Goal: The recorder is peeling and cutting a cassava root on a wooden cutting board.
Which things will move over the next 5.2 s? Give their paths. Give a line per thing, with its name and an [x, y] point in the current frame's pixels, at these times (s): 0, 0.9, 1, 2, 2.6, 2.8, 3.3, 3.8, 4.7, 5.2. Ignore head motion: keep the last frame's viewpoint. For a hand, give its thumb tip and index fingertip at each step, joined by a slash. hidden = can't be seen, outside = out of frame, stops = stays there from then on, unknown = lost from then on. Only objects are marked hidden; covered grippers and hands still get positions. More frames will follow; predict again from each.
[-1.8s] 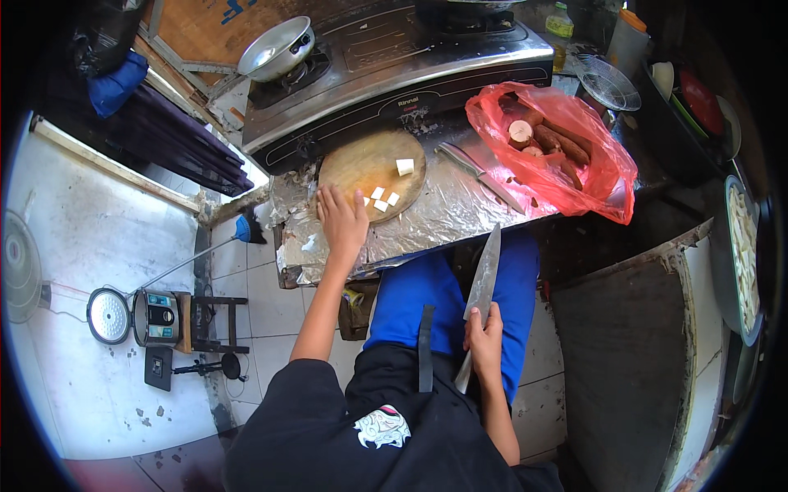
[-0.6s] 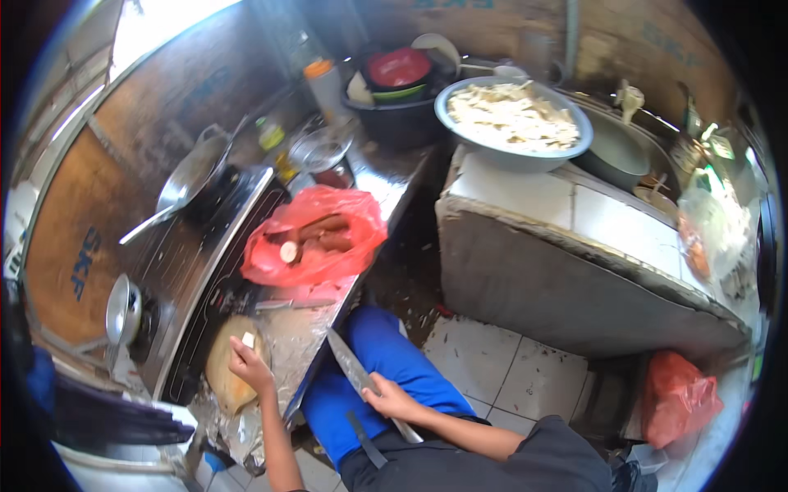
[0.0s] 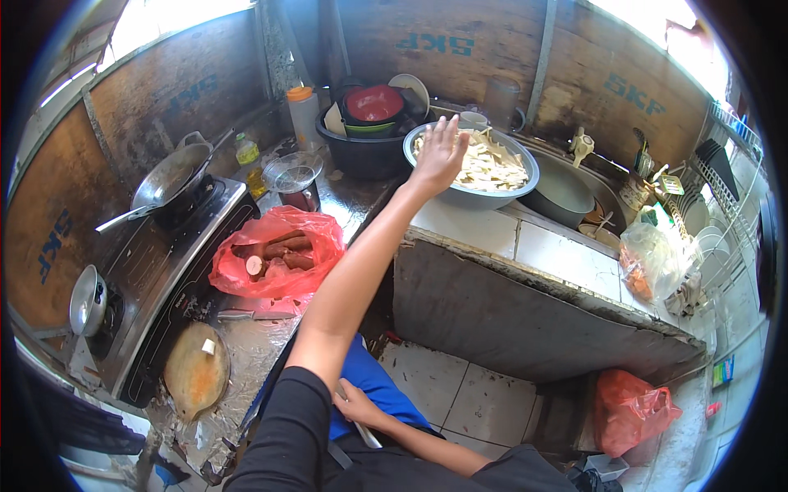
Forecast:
large kitchen knife: [358, 424] [330, 347] [305, 349] [233, 365] [235, 368] [236, 370] [239, 364] [227, 374] [230, 384] [223, 381]
peeled cassava chunk: [209, 347] [209, 347] [216, 348] [211, 370] [211, 367] [212, 367] [213, 366] [207, 379] stops
left hand: [456, 129]/[445, 119] [225, 366]/[216, 363] [228, 349]/[213, 344] [217, 365]/[216, 369] [218, 366]/[217, 371] [217, 365]/[217, 371] [224, 366]/[213, 362] [214, 381]/[206, 377] stops
right hand: [329, 394]/[334, 393] [334, 359]/[328, 365] [308, 365]/[306, 367] [242, 371]/[245, 365] [245, 379]/[244, 368] [243, 378]/[244, 369] [241, 370]/[245, 362] [234, 381]/[235, 372] [237, 391]/[238, 384] [230, 388]/[230, 379]

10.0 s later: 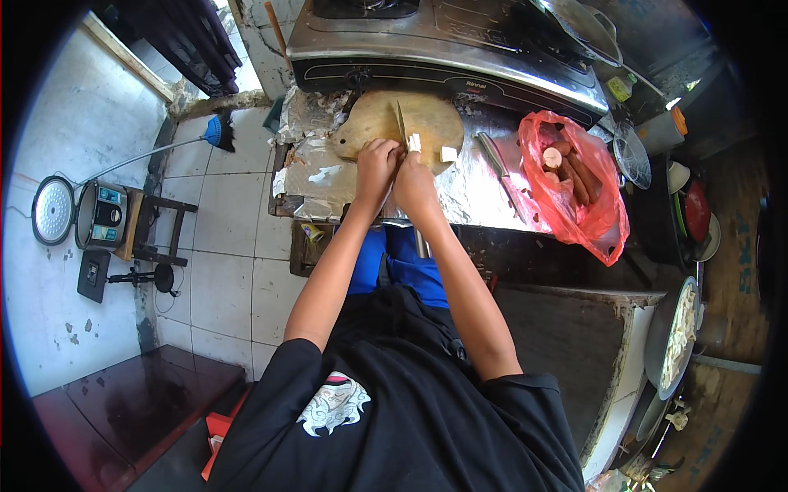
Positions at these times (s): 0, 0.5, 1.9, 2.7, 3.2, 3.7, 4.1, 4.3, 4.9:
large kitchen knife: [408, 164] [410, 167] [406, 174] [410, 166] [409, 168] [433, 167] [426, 149] [439, 141] [437, 144]
bunch of cut cassava sticks: [414, 143] [414, 143] [414, 143] [414, 143] [414, 143] [414, 143] [415, 146] [403, 138] [394, 133]
left hand: [399, 150]/[397, 149] [399, 153]/[399, 150] [397, 155]/[396, 151] [399, 150]/[397, 149] [400, 152]/[397, 151] [401, 159]/[400, 152] [373, 113]/[418, 107] [372, 115]/[409, 112] [366, 111]/[396, 112]
right hand: [402, 176]/[412, 167] [406, 180]/[416, 170] [396, 183]/[405, 176] [407, 182]/[417, 171] [400, 181]/[410, 168] [427, 175]/[435, 175] [422, 155]/[423, 159] [436, 148]/[441, 146] [435, 157]/[439, 150]

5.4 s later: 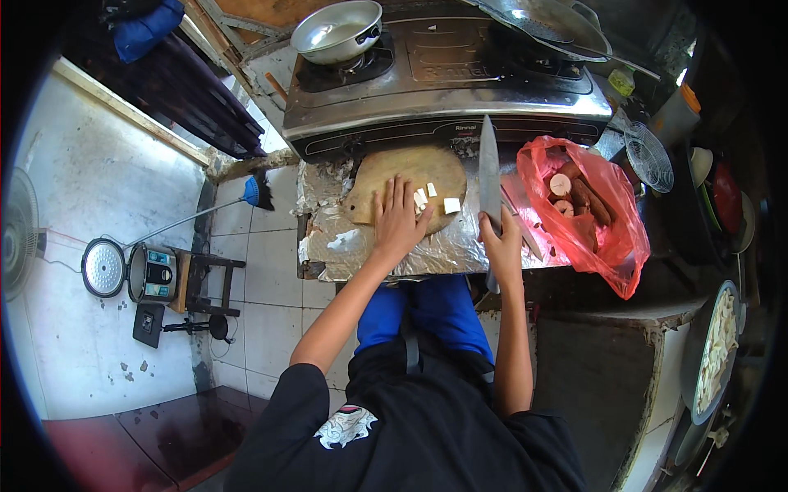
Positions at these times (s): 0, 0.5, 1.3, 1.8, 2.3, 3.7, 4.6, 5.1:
large kitchen knife: [490, 202] [523, 248] [424, 238] [427, 236] [424, 236] [415, 226] stops
cut-off cassava block: [452, 205] [455, 204] [401, 209] [401, 212] [401, 212] [396, 212] stops
left hand: [426, 204]/[407, 180] [462, 214]/[454, 197] [404, 217]/[405, 200] [407, 220]/[405, 205] [404, 217]/[404, 206] [398, 213]/[399, 206] stops
right hand: [483, 217]/[484, 217] [511, 259]/[509, 263] [425, 250]/[434, 247] [428, 248]/[435, 241] [427, 251]/[433, 242] [419, 238]/[421, 228] [417, 240]/[422, 227] [415, 244]/[420, 231]

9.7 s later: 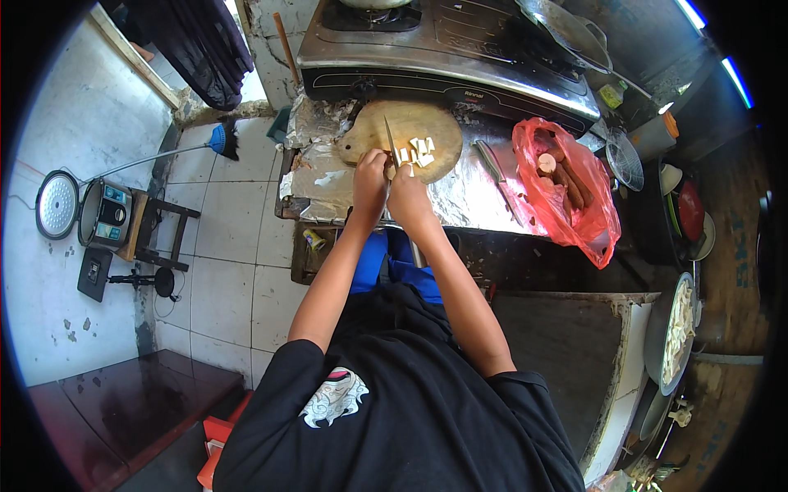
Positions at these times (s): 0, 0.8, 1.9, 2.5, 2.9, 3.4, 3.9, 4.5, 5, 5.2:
large kitchen knife: [399, 176] [400, 174] [409, 184] [418, 162] [413, 162] [455, 161] [448, 192] [432, 191] [434, 190] [441, 184]
bunch of cut cassava sticks: [419, 153] [419, 153] [419, 153] [419, 153] [400, 151] [418, 151] [424, 156] [422, 150] [417, 151] [412, 153]
left hand: [387, 163]/[387, 161] [390, 166]/[389, 161] [396, 176]/[395, 171] [385, 130]/[409, 131] [382, 136]/[421, 134] [397, 130]/[414, 129] [429, 172]/[408, 137] [431, 158]/[430, 142] [414, 138]/[416, 129] [404, 129]/[406, 121]
right hand: [398, 189]/[404, 178] [399, 188]/[405, 176] [409, 193]/[415, 185] [413, 172]/[417, 173] [418, 160]/[412, 175] [461, 156]/[450, 171] [448, 193]/[450, 201] [431, 185]/[429, 193] [434, 187]/[433, 196] [441, 191]/[442, 196]

